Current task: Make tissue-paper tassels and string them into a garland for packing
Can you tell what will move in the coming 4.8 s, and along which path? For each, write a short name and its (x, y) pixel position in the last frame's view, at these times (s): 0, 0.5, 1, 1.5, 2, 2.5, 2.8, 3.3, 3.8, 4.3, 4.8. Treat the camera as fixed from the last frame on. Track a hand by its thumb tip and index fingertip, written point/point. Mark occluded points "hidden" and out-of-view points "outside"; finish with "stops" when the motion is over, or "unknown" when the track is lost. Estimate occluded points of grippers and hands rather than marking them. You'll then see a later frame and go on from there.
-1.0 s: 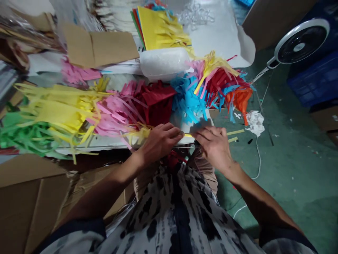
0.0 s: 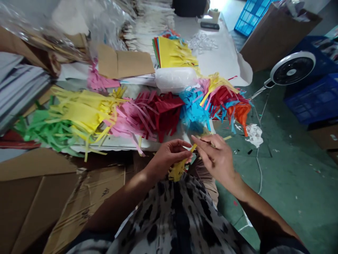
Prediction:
yellow tissue-paper tassel: (182, 162) (179, 153) (162, 139) (163, 136) (163, 142) (155, 147) (170, 136) (177, 142) (177, 142) (173, 149) (178, 145)
small silver twist tie: hidden hidden hidden hidden hidden (181, 106) (186, 128) (194, 137) (193, 137) (199, 138) (204, 137)
left hand: (194, 152)/(191, 146) (186, 136)/(186, 141) (168, 116)/(170, 120) (174, 113)/(175, 117) (165, 125)/(168, 131) (160, 129)/(164, 132) (170, 138)/(171, 139) (177, 145)/(179, 146) (177, 145)/(179, 145) (185, 144)/(184, 146) (188, 141)/(187, 142)
right hand: (199, 145)/(189, 140) (184, 140)/(176, 129) (181, 126)/(177, 115) (177, 88)/(172, 91) (173, 80)/(172, 81) (169, 103)/(170, 109) (176, 130)/(175, 131) (183, 138)/(182, 140) (182, 139)/(182, 139) (188, 140)/(186, 141) (194, 137)/(193, 141)

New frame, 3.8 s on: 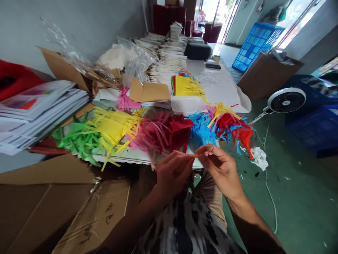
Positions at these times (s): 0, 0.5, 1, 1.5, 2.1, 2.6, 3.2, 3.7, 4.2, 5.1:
yellow tissue-paper tassel: (194, 157) (188, 163) (190, 160) (199, 157) (202, 164) (203, 163) (201, 168) (208, 159) (214, 139) (221, 114)
small silver twist tie: (207, 154) (212, 155) (216, 154) hidden hidden hidden hidden hidden hidden hidden
left hand: (194, 160)/(195, 160) (200, 159)/(199, 161) (203, 157)/(201, 158) (210, 157)/(208, 156) (212, 155)/(212, 158) (211, 156)/(211, 159) (212, 156)/(211, 163) (213, 160)/(213, 166) (138, 149)/(142, 151) (109, 125)/(114, 121)
right hand: (199, 155)/(197, 155) (203, 156)/(200, 157) (208, 153)/(206, 157) (213, 153)/(211, 157) (216, 153)/(212, 153) (215, 154)/(213, 154) (221, 152)/(219, 156) (221, 149)/(215, 157) unknown

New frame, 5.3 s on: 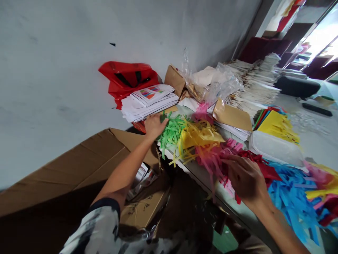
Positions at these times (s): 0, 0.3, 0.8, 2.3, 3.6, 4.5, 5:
green fringed tissue-paper sheet: hidden hidden hidden (173, 132) (307, 221) outside (299, 249)
left hand: (168, 120)/(166, 118) (168, 112)/(166, 115) (166, 115)/(164, 119) (167, 124)/(162, 123) (182, 138)/(185, 130) outside (287, 226)/(294, 214)
right hand: (230, 166)/(220, 161) (227, 168)/(217, 163) (212, 165)/(205, 162) (186, 126)/(186, 119) outside outside (302, 238)/(305, 241)

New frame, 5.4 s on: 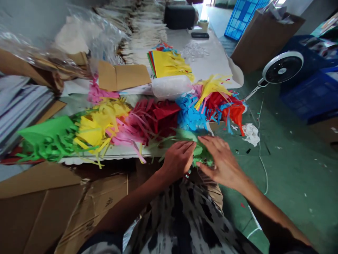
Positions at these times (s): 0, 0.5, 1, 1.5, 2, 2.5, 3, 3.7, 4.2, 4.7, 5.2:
green fringed tissue-paper sheet: (192, 147) (192, 145) (190, 149) (189, 153) (194, 149) (189, 151) (189, 148) (188, 147) (188, 146) (193, 146) (186, 146)
left hand: (192, 154)/(198, 144) (186, 158)/(191, 144) (184, 158)/(189, 149) (181, 162)/(189, 156) (184, 160)/(191, 153) (178, 159)/(186, 153) (182, 151)/(180, 154) (178, 148)/(175, 150) (177, 145)/(174, 146) (182, 151)/(190, 152) unknown
right hand: (197, 158)/(198, 138) (199, 156)/(195, 148) (217, 169)/(216, 141) (199, 153)/(193, 135) (252, 129)/(254, 114) (200, 160)/(190, 152) (198, 149)/(198, 151) (198, 147)/(201, 150) (198, 147)/(201, 149) (205, 145)/(205, 141) (202, 158)/(195, 153)

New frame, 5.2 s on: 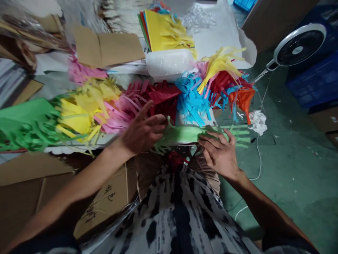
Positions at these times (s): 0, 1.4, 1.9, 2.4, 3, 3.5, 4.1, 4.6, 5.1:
green fringed tissue-paper sheet: (187, 135) (194, 136) (191, 135) (189, 136) (192, 136) (188, 136) (192, 140) stops
right hand: (204, 148)/(196, 142) (196, 148)/(193, 139) (201, 138)/(201, 138) (198, 133)/(203, 134) (205, 143)/(196, 140) (200, 146)/(194, 139) (200, 146)/(198, 143) (202, 147)/(196, 145) (200, 146)/(197, 140)

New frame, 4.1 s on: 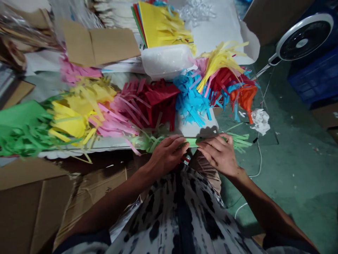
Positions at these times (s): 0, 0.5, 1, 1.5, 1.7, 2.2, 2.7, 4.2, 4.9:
left hand: (185, 150)/(190, 144) (181, 151)/(185, 148) (182, 145)/(186, 139) (182, 149)/(188, 145) (182, 152)/(188, 147) (185, 147)/(186, 146) (183, 145)/(183, 145) (190, 146)/(190, 145) (186, 138)/(181, 139)
right hand: (200, 148)/(198, 145) (203, 149)/(196, 147) (200, 148)/(197, 142) (200, 145)/(197, 144) (201, 146)/(199, 146) (196, 148)/(194, 144) (201, 146)/(200, 146) (209, 147)/(202, 143) (202, 139)/(203, 139)

